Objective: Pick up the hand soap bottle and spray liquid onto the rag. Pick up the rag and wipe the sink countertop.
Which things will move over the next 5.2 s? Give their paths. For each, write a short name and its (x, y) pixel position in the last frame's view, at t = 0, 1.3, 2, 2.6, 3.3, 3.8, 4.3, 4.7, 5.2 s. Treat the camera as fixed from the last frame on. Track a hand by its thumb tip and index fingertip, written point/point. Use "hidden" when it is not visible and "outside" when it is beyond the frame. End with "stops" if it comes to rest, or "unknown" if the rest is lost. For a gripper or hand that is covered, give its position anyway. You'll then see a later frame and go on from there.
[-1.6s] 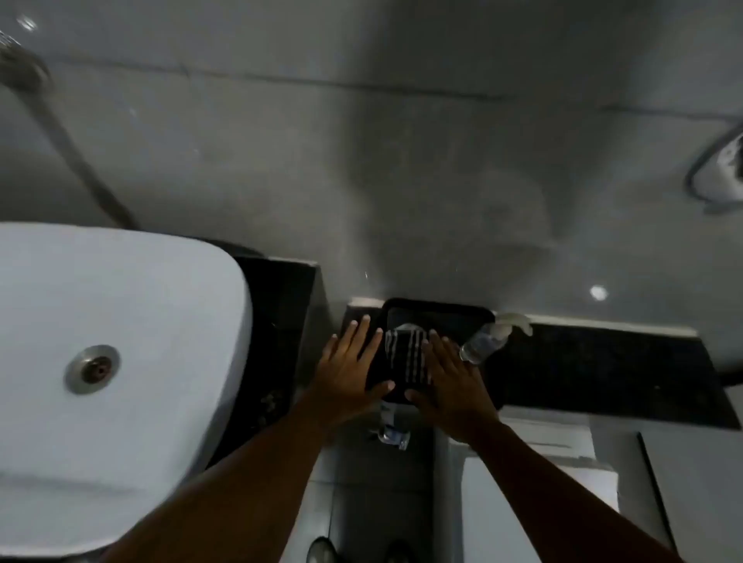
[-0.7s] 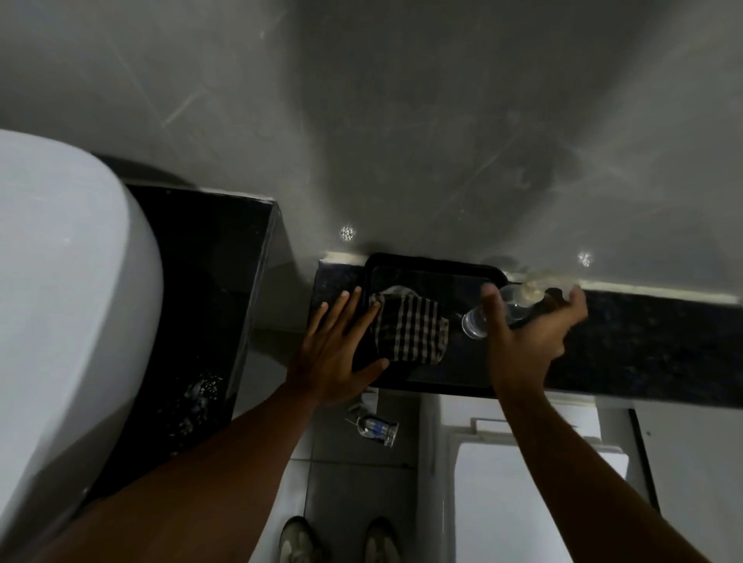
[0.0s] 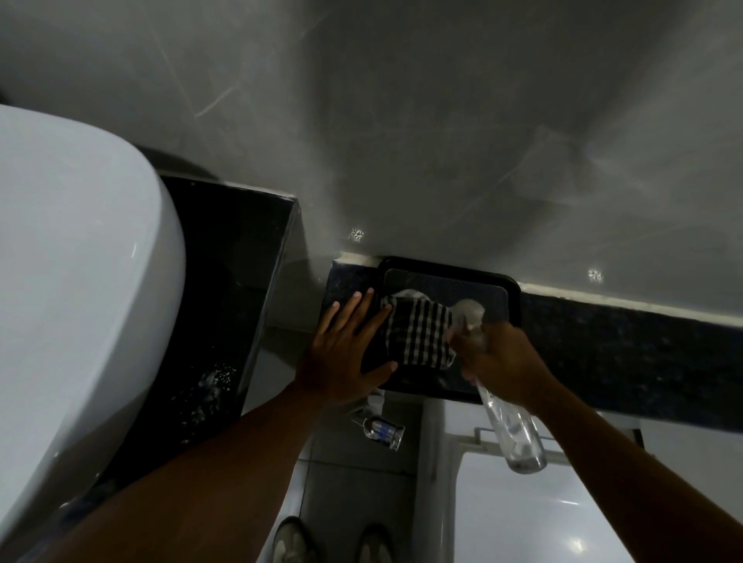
clear spray soap bottle: (497, 397) (502, 302) stops
black and white checkered rag: (418, 330) (418, 330) (423, 338) (406, 351) (84, 523) outside outside outside outside
left hand: (393, 359)/(383, 304) (393, 360)/(384, 306) (414, 333)/(409, 312) (391, 384)/(403, 360) outside outside outside outside outside
right hand: (450, 332)/(459, 359) (485, 288)/(504, 270) (434, 361)/(454, 345) (391, 347)/(405, 330) (113, 508)/(171, 394) (142, 502)/(159, 428) outside/(134, 524) outside/(119, 526) outside

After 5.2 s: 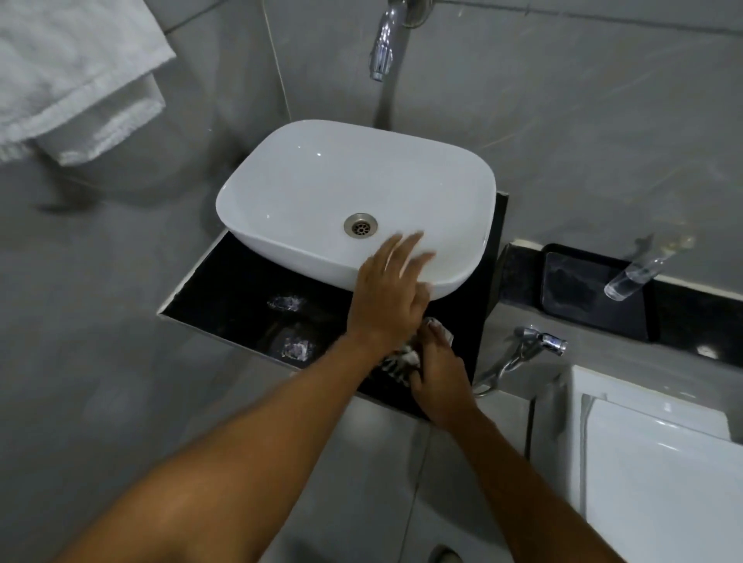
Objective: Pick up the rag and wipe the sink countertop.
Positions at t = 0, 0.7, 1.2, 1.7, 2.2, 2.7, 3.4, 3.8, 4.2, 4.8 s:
black and white checkered rag: (416, 352) (356, 330) (315, 322) (328, 339) (342, 356) (433, 378) (234, 302) (401, 355) (228, 313) (453, 314)
left hand: (427, 285)/(429, 254) (368, 354)/(371, 320) (316, 340)/(324, 316) unknown
right hand: (409, 362)/(413, 322) (442, 225)/(494, 211) (436, 224)/(480, 208) unknown

